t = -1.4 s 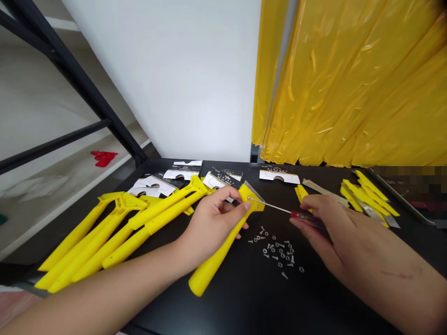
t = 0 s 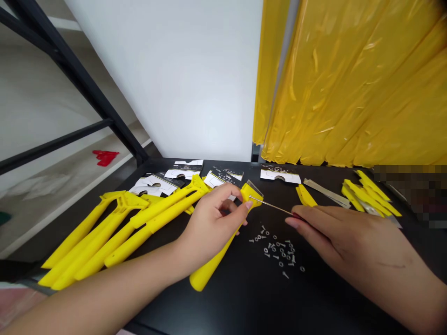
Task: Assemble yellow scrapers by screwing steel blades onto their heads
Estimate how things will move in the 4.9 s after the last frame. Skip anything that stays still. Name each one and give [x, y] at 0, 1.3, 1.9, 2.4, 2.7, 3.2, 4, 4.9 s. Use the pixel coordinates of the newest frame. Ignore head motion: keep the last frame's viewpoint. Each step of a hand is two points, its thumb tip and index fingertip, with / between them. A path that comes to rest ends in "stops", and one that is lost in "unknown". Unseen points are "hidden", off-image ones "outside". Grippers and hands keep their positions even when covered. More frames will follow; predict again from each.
yellow scraper with blade: [226, 243] [229, 247] [228, 248] [228, 248] [229, 248] [230, 249] [218, 267] [225, 231]
red-handled screwdriver: [291, 214] [294, 218] [294, 215] [294, 220] [295, 222] [295, 225] [293, 224] [298, 193]
left hand: [253, 206]/[244, 208] [256, 206]/[248, 207] [254, 203]/[245, 202] [255, 206]/[247, 205] [255, 206]/[247, 205] [257, 208]/[251, 207] [253, 210]/[253, 207] [246, 189]/[236, 195]
right hand: [292, 225]/[301, 232] [290, 226]/[292, 226] [297, 224]/[299, 221] [295, 230]/[296, 226] [294, 232]/[302, 237] [291, 232]/[307, 248] [284, 231]/[296, 244] [296, 203]/[290, 203]

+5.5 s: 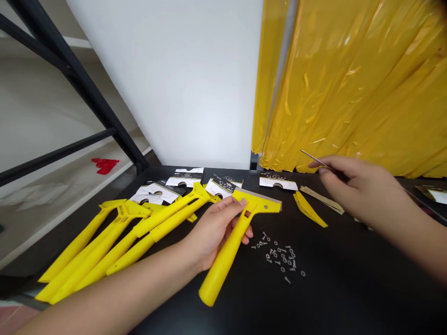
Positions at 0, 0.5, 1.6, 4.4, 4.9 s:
yellow scraper with blade: [235, 240] [235, 235] [227, 225] hidden hidden
black and white cardboard sleeve: [278, 181] [276, 180] [259, 200] [251, 215] [250, 198]
left hand: [252, 200]/[244, 210] [258, 206]/[249, 211] [241, 193]/[240, 192] [236, 181]/[241, 197] [238, 183]/[240, 185]
right hand: [314, 170]/[308, 170] [283, 189]/[292, 183] [273, 200]/[265, 187] unknown

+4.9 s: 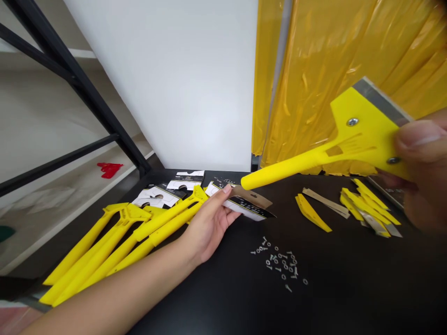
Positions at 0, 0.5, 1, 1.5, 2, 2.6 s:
yellow scraper with blade: hidden [296, 179] [286, 185] [290, 188] [276, 196] [233, 243]
red-handled screwdriver: hidden [399, 166] [364, 164] [371, 147] [342, 162] [305, 182]
black and white cardboard sleeve: [248, 202] [244, 205] [257, 211] [266, 224] [265, 219] [253, 210]
left hand: [235, 187]/[239, 189] [234, 186]/[241, 188] [261, 240]/[255, 196] [266, 229]/[266, 214] [261, 216]/[262, 214] [251, 204]/[253, 199]

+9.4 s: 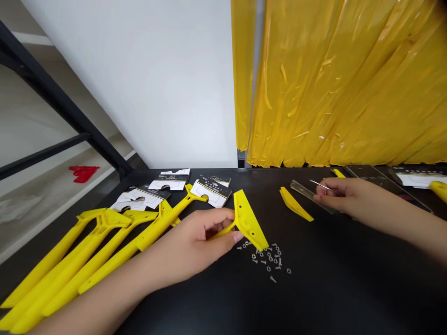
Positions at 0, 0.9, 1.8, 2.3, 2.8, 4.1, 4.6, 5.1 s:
red-handled screwdriver: [330, 190] [296, 232] [292, 232] [290, 256] [318, 202] [319, 200] [322, 203] [329, 202]
yellow scraper handle: [222, 231] [234, 271] [233, 276] [226, 296] [221, 288] [219, 289] [218, 289] [214, 284]
steel blade: [312, 196] [278, 244] [276, 245] [270, 262] [259, 249] [260, 251] [260, 250] [256, 244]
yellow clamp plate: [298, 204] [298, 204] [298, 204] [298, 204] [298, 204] [305, 203] [307, 206] [320, 213]
left hand: [245, 233]/[243, 243] [269, 264]/[265, 264] [272, 260]/[260, 271] [278, 254]/[265, 277] [263, 242]/[252, 270] [264, 244]/[249, 271] [264, 246]/[249, 271] [258, 240]/[249, 264]
right hand: [311, 196]/[327, 203] [271, 247]/[285, 260] [267, 253]/[286, 259] [258, 275]/[282, 277] [295, 199]/[306, 208] [306, 209]/[307, 205] [308, 210]/[314, 209] [311, 208]/[328, 216]

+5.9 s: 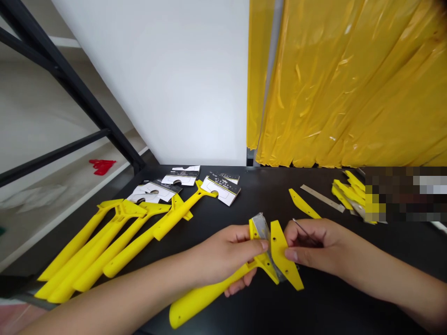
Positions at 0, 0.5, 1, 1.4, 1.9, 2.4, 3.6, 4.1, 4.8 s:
red-handled screwdriver: [309, 236] [301, 238] [298, 246] [300, 244] [309, 251] [322, 232] [308, 250] [311, 242] [308, 217]
yellow scraper handle: [227, 280] [228, 284] [227, 291] [233, 290] [261, 246] [252, 237] [231, 258] [230, 260] [232, 267]
steel blade: [265, 237] [263, 230] [282, 255] [284, 249] [282, 237] [281, 216] [262, 208] stops
yellow clamp plate: [285, 255] [279, 255] [274, 260] [276, 256] [274, 241] [278, 225] [259, 218] [259, 220] [259, 222]
left hand: [275, 243]/[266, 259] [271, 250]/[269, 261] [286, 277]/[269, 273] [283, 263]/[269, 271] [258, 251]/[281, 216] [265, 239]/[255, 187] [263, 217]/[250, 233] [263, 217]/[250, 232] [261, 221]/[254, 251]
right hand: [278, 249]/[292, 260] [272, 252]/[287, 261] [268, 266]/[278, 268] [270, 250]/[289, 262] [273, 260]/[291, 272] [281, 235]/[295, 250] [302, 254]/[289, 258] [301, 246]/[290, 249] [282, 224]/[287, 232]

